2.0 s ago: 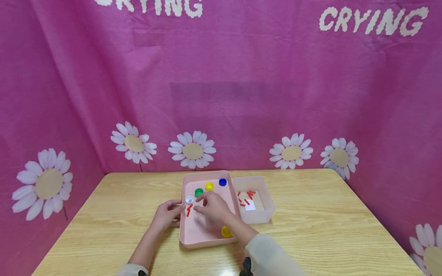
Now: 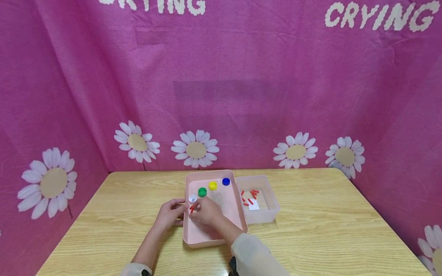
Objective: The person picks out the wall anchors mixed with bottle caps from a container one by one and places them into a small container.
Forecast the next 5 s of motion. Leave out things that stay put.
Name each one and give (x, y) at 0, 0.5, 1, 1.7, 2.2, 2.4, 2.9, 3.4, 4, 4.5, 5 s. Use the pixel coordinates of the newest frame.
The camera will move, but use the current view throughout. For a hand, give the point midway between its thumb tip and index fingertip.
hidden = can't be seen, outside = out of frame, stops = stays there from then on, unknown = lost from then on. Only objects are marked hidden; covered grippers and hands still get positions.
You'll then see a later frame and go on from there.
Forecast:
red wall anchor: (191, 212) (192, 210) (198, 208) (203, 205) (208, 203) (210, 202) (219, 198) (229, 192) (243, 188) (251, 187) (250, 185)
right hand: (195, 210) (197, 208) (201, 207) (206, 203) (212, 201) (214, 201) (223, 197) (232, 191) (246, 187) (252, 185) (252, 183)

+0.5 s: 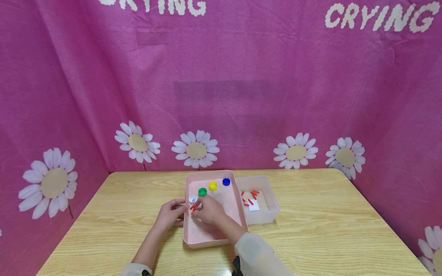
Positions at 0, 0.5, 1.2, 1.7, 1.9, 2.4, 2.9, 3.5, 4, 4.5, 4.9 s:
red wall anchor: (193, 210) (198, 208) (203, 205) (208, 204) (211, 202) (219, 198) (229, 192) (243, 188) (251, 187) (250, 185) hidden
right hand: (198, 208) (202, 207) (206, 203) (212, 202) (214, 201) (223, 197) (232, 191) (246, 187) (253, 186) (252, 184) (251, 182)

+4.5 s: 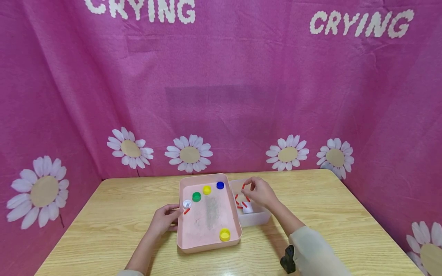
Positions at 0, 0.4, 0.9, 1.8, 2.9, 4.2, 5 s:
right hand: (245, 186) (244, 184) (245, 185) (233, 185) (210, 195) (194, 209) (192, 210)

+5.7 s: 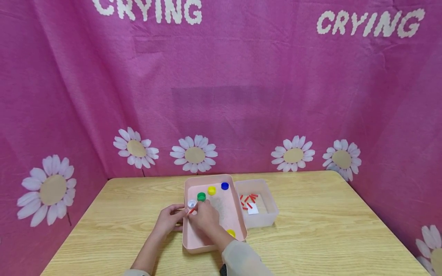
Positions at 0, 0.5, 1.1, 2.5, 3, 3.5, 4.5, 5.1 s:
red wall anchor: (192, 211) (192, 211) (193, 210) (200, 203) (206, 195) (215, 190) (241, 189) (249, 188)
right hand: (196, 210) (196, 209) (197, 209) (205, 201) (210, 195) (220, 190) (244, 188) (252, 186)

